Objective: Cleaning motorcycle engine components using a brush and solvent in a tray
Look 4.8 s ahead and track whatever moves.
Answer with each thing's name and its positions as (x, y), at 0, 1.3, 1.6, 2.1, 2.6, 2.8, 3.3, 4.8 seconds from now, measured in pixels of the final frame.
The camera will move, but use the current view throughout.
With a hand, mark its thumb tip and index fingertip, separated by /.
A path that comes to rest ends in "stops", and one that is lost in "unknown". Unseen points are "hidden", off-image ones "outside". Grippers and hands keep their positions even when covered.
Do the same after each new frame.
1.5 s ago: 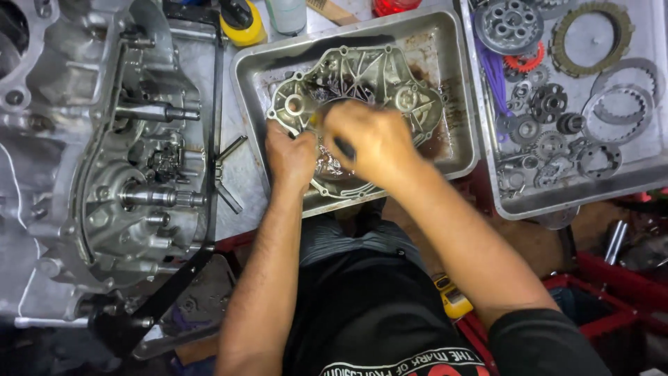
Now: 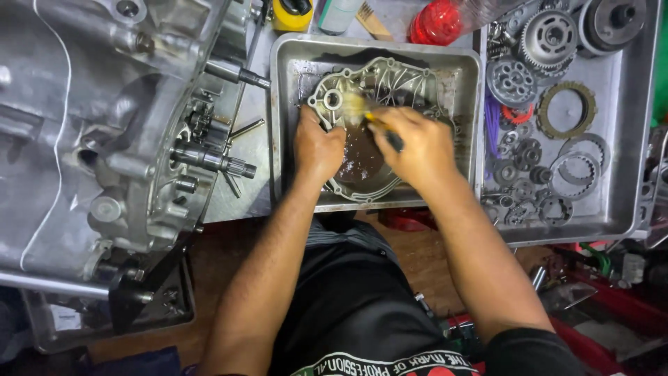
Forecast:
silver engine side cover: (374, 127) (377, 126) (378, 130) (379, 126) (388, 130) (387, 128) (399, 121) (379, 131)
brush with yellow and black handle: (372, 118) (362, 114) (364, 118) (365, 100) (376, 105) (372, 116) (380, 92) (371, 105)
left hand: (335, 132)/(324, 122) (335, 129)/(325, 119) (339, 128)/(328, 120) (338, 123)/(326, 114) (347, 124)/(338, 112) (344, 128)/(334, 114) (366, 101)/(353, 95) (346, 115)/(321, 75)
right hand: (373, 133)/(374, 127) (359, 116)/(355, 111) (355, 118)/(356, 108) (347, 103)/(351, 87) (367, 108)/(369, 103) (370, 122)/(372, 119) (361, 99)/(361, 88) (372, 117)/(378, 108)

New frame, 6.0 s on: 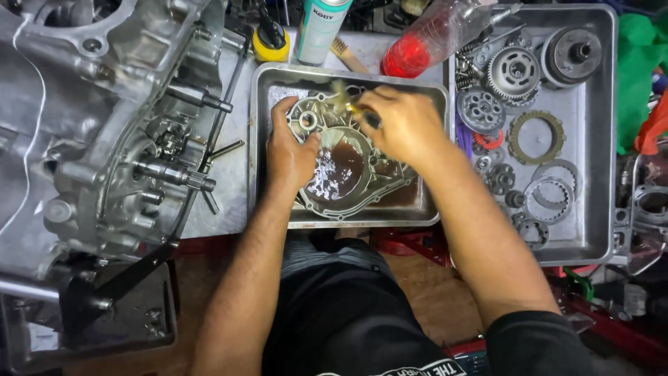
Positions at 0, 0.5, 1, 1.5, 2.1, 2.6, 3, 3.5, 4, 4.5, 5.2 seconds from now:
brush with yellow and black handle: (353, 109) (345, 103) (373, 113) (363, 106) (373, 109) (378, 112) (377, 117) (389, 98) (401, 103) (378, 116) (373, 113)
right hand: (356, 121)/(355, 117) (352, 123)/(352, 114) (362, 118)/(364, 109) (353, 114)/(352, 104) (361, 125)/(361, 113) (362, 114)/(366, 109) (368, 120)/(368, 112) (372, 101)/(378, 93) (390, 106)/(395, 100) (370, 119)/(373, 114) (368, 124)/(369, 115)

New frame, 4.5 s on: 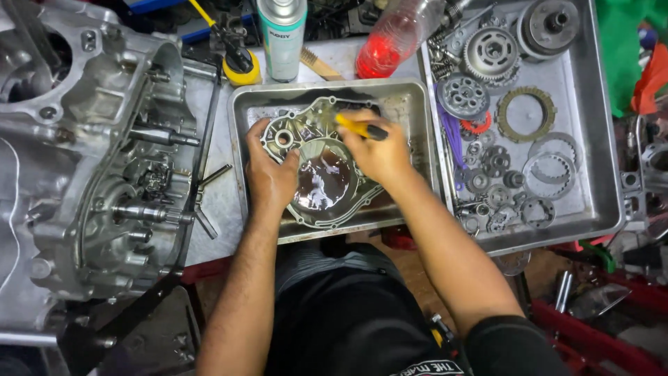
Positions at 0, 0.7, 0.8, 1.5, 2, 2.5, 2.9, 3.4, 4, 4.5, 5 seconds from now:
brush with yellow and black handle: (352, 125) (348, 123) (358, 114) (370, 126) (373, 128) (389, 130) (371, 136) (370, 128) (377, 112) (393, 125) (396, 123)
right hand: (345, 129)/(347, 123) (344, 134)/(344, 126) (349, 124)/(351, 119) (366, 129)/(370, 127) (367, 132)/(369, 131) (370, 128)/(375, 124) (361, 137)/(364, 131) (368, 138)/(372, 130) (373, 117)/(376, 115) (381, 125)/(390, 119) (375, 132)/(378, 128)

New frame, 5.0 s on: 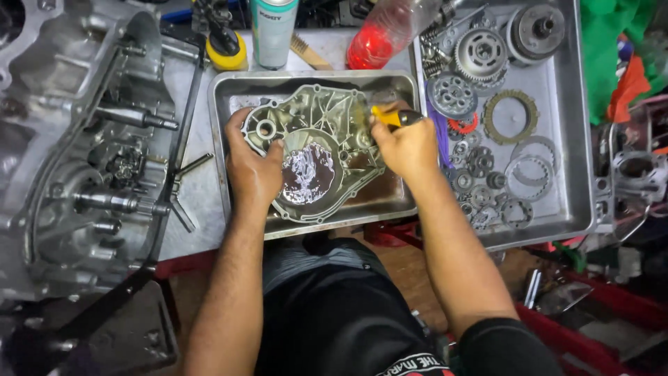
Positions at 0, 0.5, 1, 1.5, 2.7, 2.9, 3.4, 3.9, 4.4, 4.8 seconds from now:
brush with yellow and black handle: (386, 117) (361, 145) (350, 148) (356, 124) (380, 121) (381, 114) (372, 115) (389, 118) (380, 121) (378, 118)
right hand: (364, 126)/(367, 121) (348, 161)/(352, 154) (340, 163)/(343, 157) (347, 130)/(351, 126) (368, 121)/(375, 118) (369, 118)/(376, 116) (367, 130)/(372, 123) (375, 118)/(380, 113) (370, 130)/(372, 124) (369, 123)/(372, 117)

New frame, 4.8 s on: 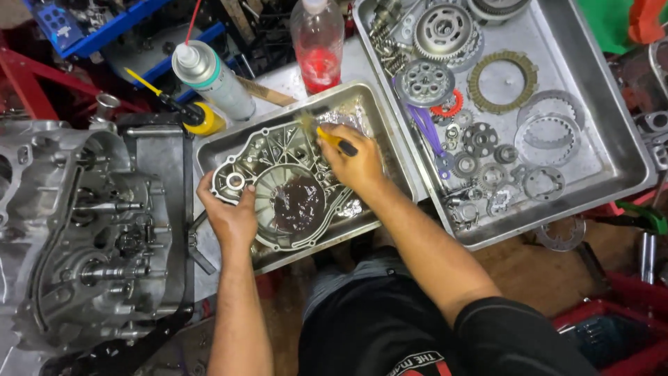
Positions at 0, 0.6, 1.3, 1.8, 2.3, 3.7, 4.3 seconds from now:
silver engine side cover: (288, 183) (288, 183) (289, 183) (292, 186) (278, 187) (271, 185) (272, 181)
brush with yellow and black handle: (328, 138) (330, 144) (332, 162) (302, 208) (290, 220) (324, 229) (333, 210)
left hand: (253, 190)/(215, 175) (253, 192)/(214, 177) (256, 189)/(213, 177) (250, 193)/(234, 188) (238, 191)/(214, 186) (229, 190)/(214, 185) (230, 186)/(213, 182)
right hand: (321, 144)/(321, 139) (324, 155)/(323, 147) (327, 169)/(325, 162) (300, 219)/(300, 211) (291, 232)/(294, 225) (326, 238)/(329, 237) (353, 216)/(341, 220)

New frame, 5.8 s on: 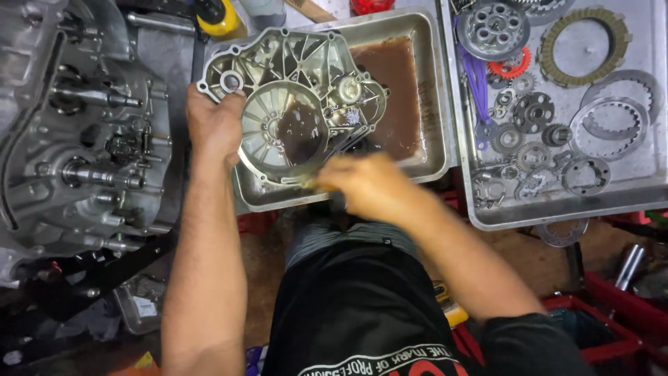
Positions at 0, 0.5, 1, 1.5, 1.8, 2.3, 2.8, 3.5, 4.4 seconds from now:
silver engine side cover: (292, 102) (290, 100) (292, 102) (293, 97) (292, 96) (301, 93) (304, 81) (303, 86) (290, 86)
brush with yellow and black handle: (317, 182) (315, 205) (348, 181) (358, 169) (383, 131) (391, 136) (366, 117) (359, 122) (331, 142)
left hand: (240, 90)/(223, 82) (241, 89)/(224, 82) (240, 87)/(223, 80) (240, 87)/(224, 75) (244, 87)/(225, 77) (245, 77)/(222, 61) (254, 52)/(227, 21) (253, 60)/(226, 28) (240, 68)/(212, 37)
right hand: (335, 189)/(318, 184) (327, 198)/(320, 198) (351, 183)/(345, 180) (374, 184)/(347, 172) (375, 145)/(383, 139) (383, 140)/(386, 135) (356, 122)/(354, 108) (354, 127)/(350, 121) (359, 149)/(333, 139)

